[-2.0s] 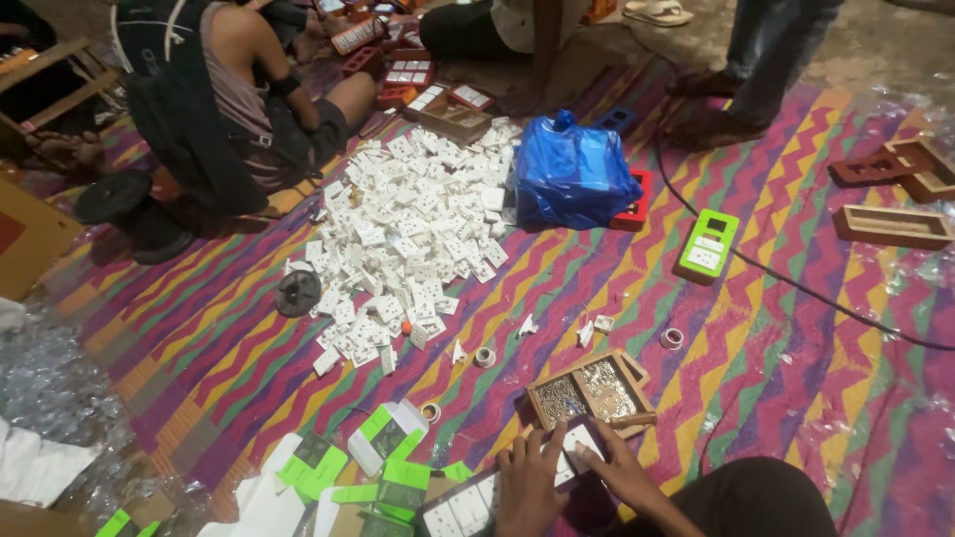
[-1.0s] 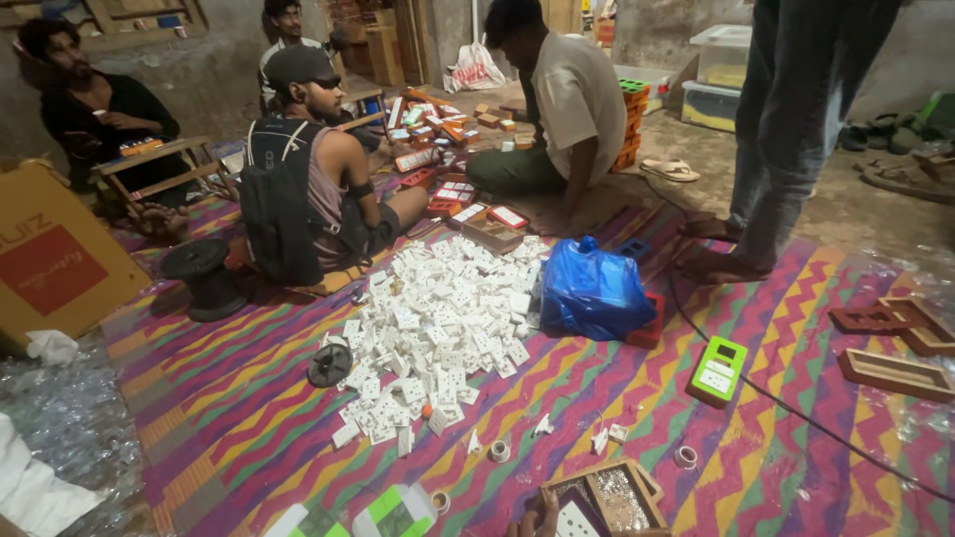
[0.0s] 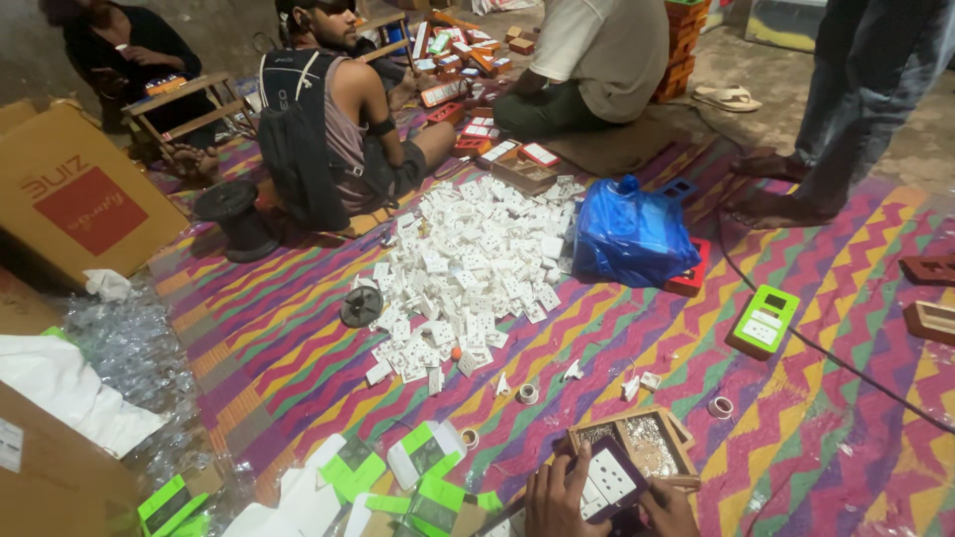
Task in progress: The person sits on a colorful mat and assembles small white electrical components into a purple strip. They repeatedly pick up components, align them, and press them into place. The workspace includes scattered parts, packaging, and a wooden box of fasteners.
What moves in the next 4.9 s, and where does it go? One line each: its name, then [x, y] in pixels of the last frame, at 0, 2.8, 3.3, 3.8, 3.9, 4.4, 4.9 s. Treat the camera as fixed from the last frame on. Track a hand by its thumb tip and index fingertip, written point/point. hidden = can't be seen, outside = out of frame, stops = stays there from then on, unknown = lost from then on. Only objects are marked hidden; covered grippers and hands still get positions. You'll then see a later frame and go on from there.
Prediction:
purple strip with white sockets: [582, 498] [605, 470] [574, 500] [567, 502] [568, 504] [562, 513] [560, 517]
left hand: [599, 516]/[583, 445] [576, 460]/[580, 432] [607, 512]/[583, 442] stops

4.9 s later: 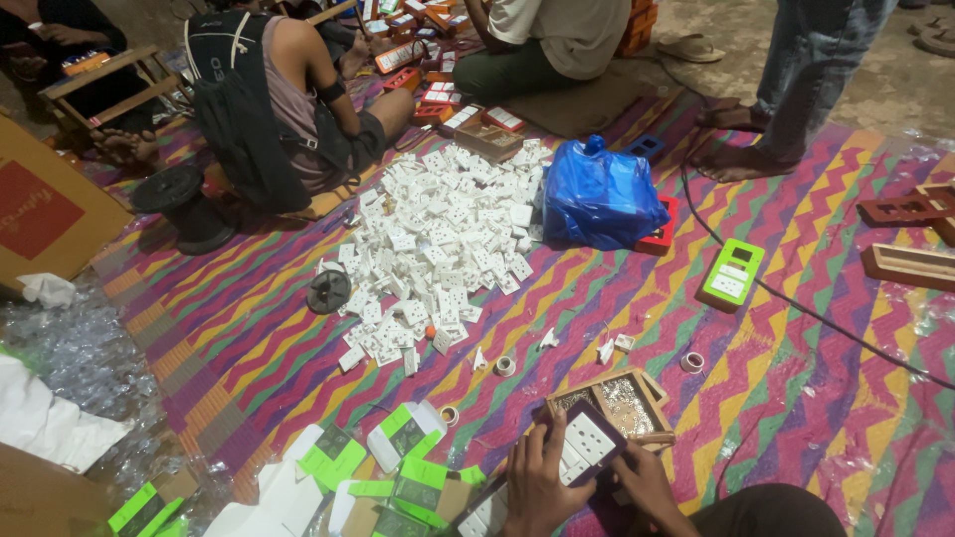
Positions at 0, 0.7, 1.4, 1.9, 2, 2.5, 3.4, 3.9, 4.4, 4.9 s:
screwdriver with brown handle: [652, 439] [652, 439] [654, 440] [655, 441] [653, 441] [654, 441] [655, 441] [656, 443] [655, 443] [664, 456]
left hand: [589, 479]/[556, 410] [588, 477]/[556, 410] [587, 479]/[558, 412] [591, 481]/[560, 414] [591, 481]/[561, 413] [592, 482]/[562, 413] [592, 482]/[561, 415] [589, 481]/[561, 415] [591, 482]/[561, 416] [586, 507]/[559, 433]
right hand: [606, 452]/[603, 447] [606, 451]/[603, 444] [606, 453]/[604, 450] [608, 453]/[606, 447] [609, 454]/[607, 447] [610, 456]/[609, 452] [610, 455]/[609, 454] [610, 456]/[609, 450] [609, 456]/[607, 452] [621, 475]/[616, 468]

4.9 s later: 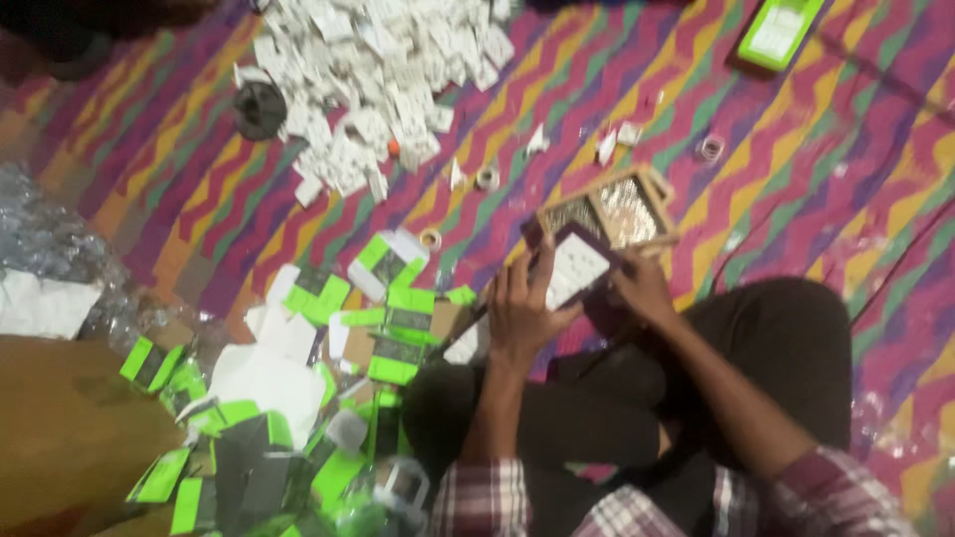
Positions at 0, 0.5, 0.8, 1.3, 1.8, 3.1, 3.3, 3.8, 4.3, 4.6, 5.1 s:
purple strip with white sockets: [528, 301] [533, 304] [499, 292] [507, 290] [517, 286] [544, 309] [542, 311] [546, 315] [548, 321] stops
left hand: [576, 304]/[546, 239] [580, 298]/[547, 237] [544, 275]/[487, 227] [555, 270]/[498, 220] [572, 272]/[528, 221] [598, 322]/[587, 259] [600, 320]/[586, 258] [599, 327]/[600, 281] [602, 333]/[608, 286] stops
right hand: [611, 268]/[606, 262] [606, 268]/[611, 265] [616, 251]/[622, 239] [568, 247]/[577, 237] [578, 231]/[578, 218] [638, 246]/[636, 244] [637, 248]/[640, 242] [635, 261]/[636, 250] [625, 276]/[624, 264] [610, 279]/[607, 268] [610, 288]/[607, 272]

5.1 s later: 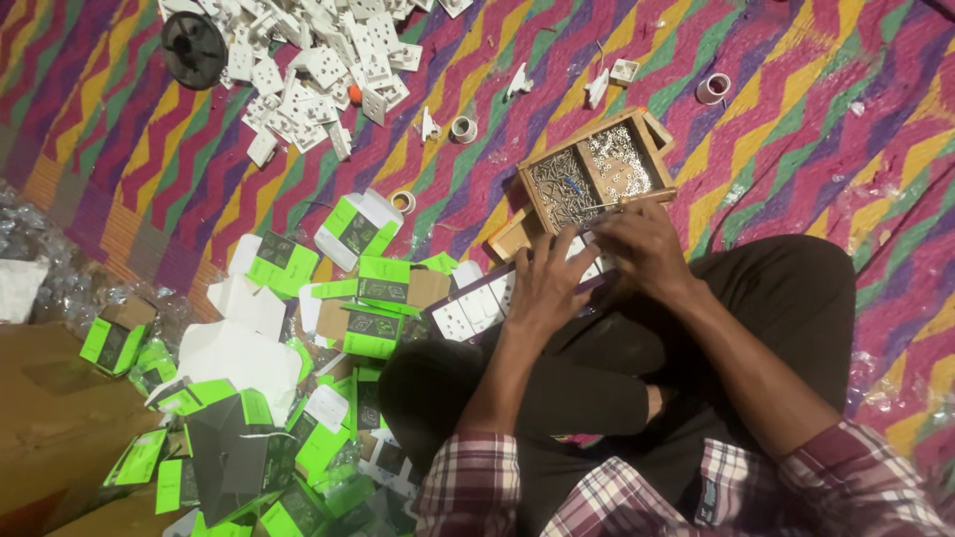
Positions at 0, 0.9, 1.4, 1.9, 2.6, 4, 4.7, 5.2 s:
purple strip with white sockets: [530, 283] [530, 284] [527, 283] [528, 275] [496, 245] [567, 264] [571, 262] [569, 270]
screwdriver with brown handle: [645, 198] [646, 200] [645, 198] [644, 193] hidden [634, 176] stops
left hand: [586, 295]/[594, 248] [587, 295]/[597, 243] [586, 295]/[593, 244] [581, 289]/[584, 222] [542, 237]/[498, 187] [535, 262]/[463, 251] [528, 257]/[458, 258] [553, 247]/[585, 237]
right hand: [599, 244]/[596, 227] [615, 231]/[607, 216] [602, 240]/[597, 223] [612, 216]/[610, 197] [597, 160]/[608, 169] [588, 205]/[585, 210] stops

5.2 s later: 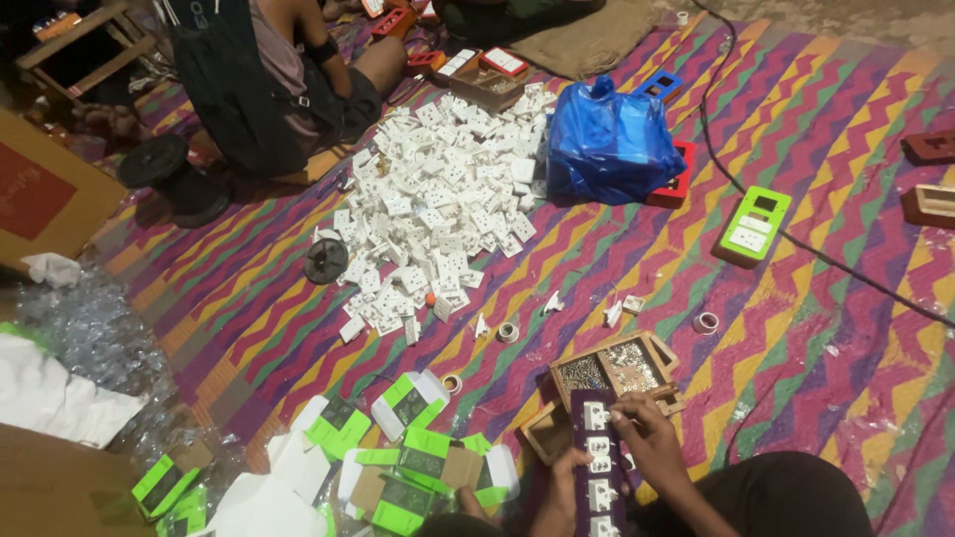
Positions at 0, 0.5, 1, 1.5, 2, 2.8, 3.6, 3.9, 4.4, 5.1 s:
purple strip with white sockets: [600, 480] [599, 491] [599, 511] outside outside outside outside outside outside [563, 508]
left hand: [584, 453]/[615, 449] [580, 456]/[617, 449] [573, 464]/[610, 459] [575, 480]/[614, 474] [576, 482]/[622, 469] [586, 487]/[622, 469] [586, 489]/[621, 472] [581, 488]/[621, 467] [575, 480]/[618, 453] [552, 449]/[542, 421]
right hand: [616, 417]/[610, 415] [613, 424]/[611, 414] [608, 435]/[604, 419] [616, 454]/[610, 429] [617, 450]/[611, 433] [631, 459]/[622, 439] [626, 458]/[626, 443] [632, 459]/[624, 437] [643, 456]/[624, 440] [624, 423]/[620, 414]

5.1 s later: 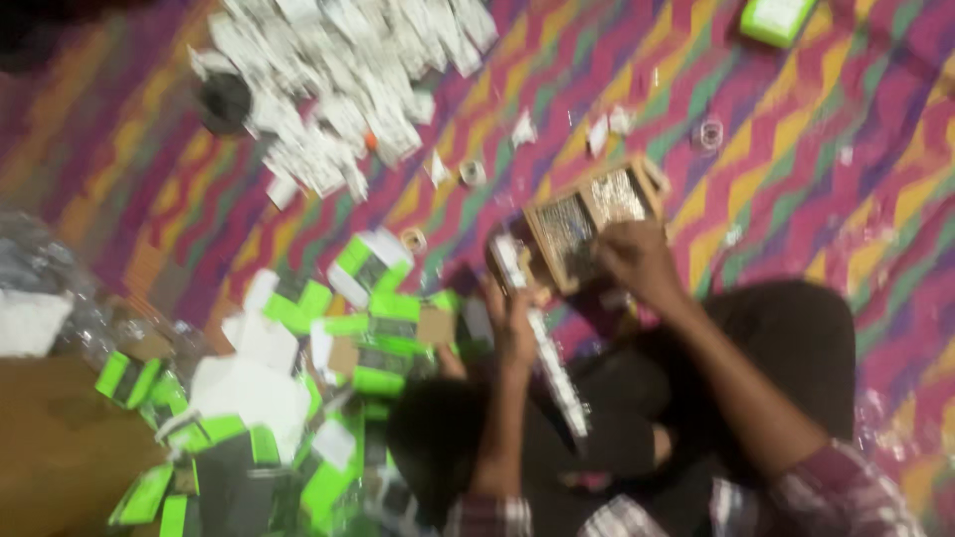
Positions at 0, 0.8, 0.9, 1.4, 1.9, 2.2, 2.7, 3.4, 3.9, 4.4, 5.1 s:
purple strip with white sockets: [540, 340] [555, 300] [553, 301] [556, 304] [563, 325] [558, 322] [560, 323] [546, 296] [541, 286] stops
screwdriver with brown handle: [645, 227] [642, 211] [642, 211] [642, 213] [641, 220] [638, 222] [637, 221] [632, 212] stops
left hand: [527, 288]/[514, 259] [574, 262]/[509, 220] [572, 263]/[511, 218] [579, 265]/[524, 227] [579, 274]/[523, 231] [567, 275]/[513, 235] [575, 278]/[520, 233] [568, 271]/[512, 229] stops
right hand: [601, 250]/[597, 242] [556, 227]/[560, 225] [555, 227]/[561, 226] [556, 229]/[552, 218] [605, 248]/[599, 238] [602, 245]/[595, 245] [601, 245]/[594, 238] [595, 236]/[588, 224] stops

